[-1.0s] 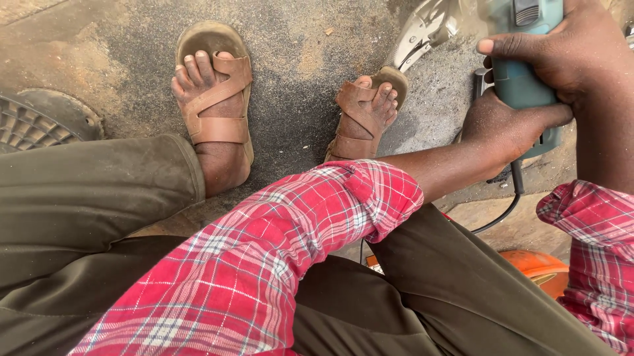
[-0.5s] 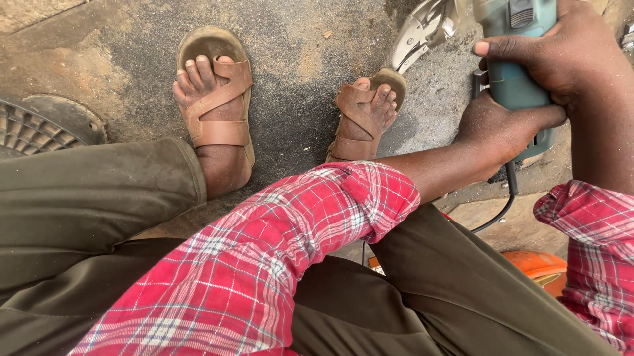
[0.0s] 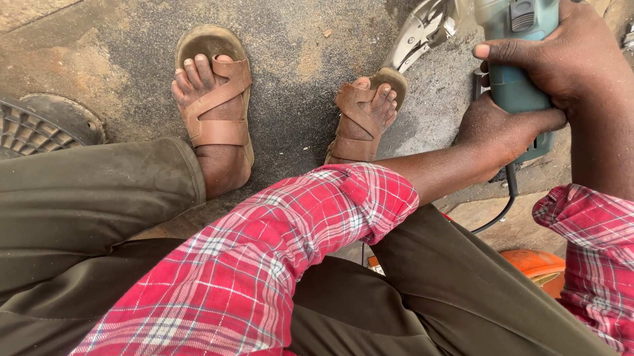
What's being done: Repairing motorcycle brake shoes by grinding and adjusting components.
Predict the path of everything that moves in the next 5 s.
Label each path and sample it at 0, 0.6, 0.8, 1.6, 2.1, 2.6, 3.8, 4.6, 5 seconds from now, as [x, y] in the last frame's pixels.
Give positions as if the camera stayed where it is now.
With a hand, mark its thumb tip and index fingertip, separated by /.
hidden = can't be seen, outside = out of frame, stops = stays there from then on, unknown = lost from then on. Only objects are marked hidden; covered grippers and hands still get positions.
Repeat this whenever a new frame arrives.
teal angle grinder: [519, 77] [519, 77] [520, 78] [517, 80] [519, 80] [518, 82] [507, 81] stops
left hand: [564, 122]/[540, 106] [562, 122]/[538, 112] [563, 123]/[539, 113] [560, 125]/[536, 112] [560, 127]/[539, 116] [558, 130]/[534, 116] [550, 119]/[504, 86] [546, 125]/[510, 103] [544, 124]/[513, 105]
right hand: [482, 54]/[510, 20] [482, 57]/[514, 21] [482, 56]/[512, 21] [484, 58]/[518, 33] [486, 59]/[516, 33] [487, 60]/[516, 41] [477, 46]/[495, 29] [476, 50]/[498, 27] [475, 52]/[494, 31]

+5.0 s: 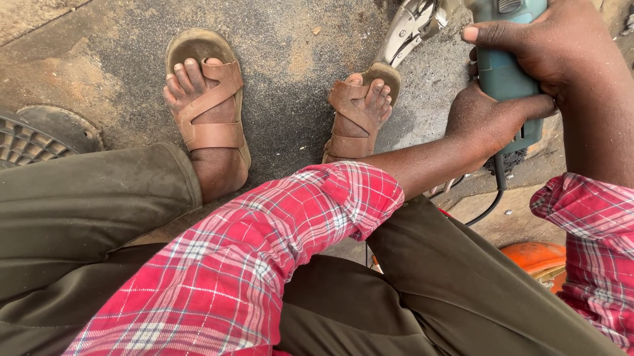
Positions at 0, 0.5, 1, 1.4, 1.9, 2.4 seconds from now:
right hand: [473, 36]/[494, 11] [472, 40]/[494, 12] [472, 44]/[492, 12] [475, 46]/[496, 19] stops

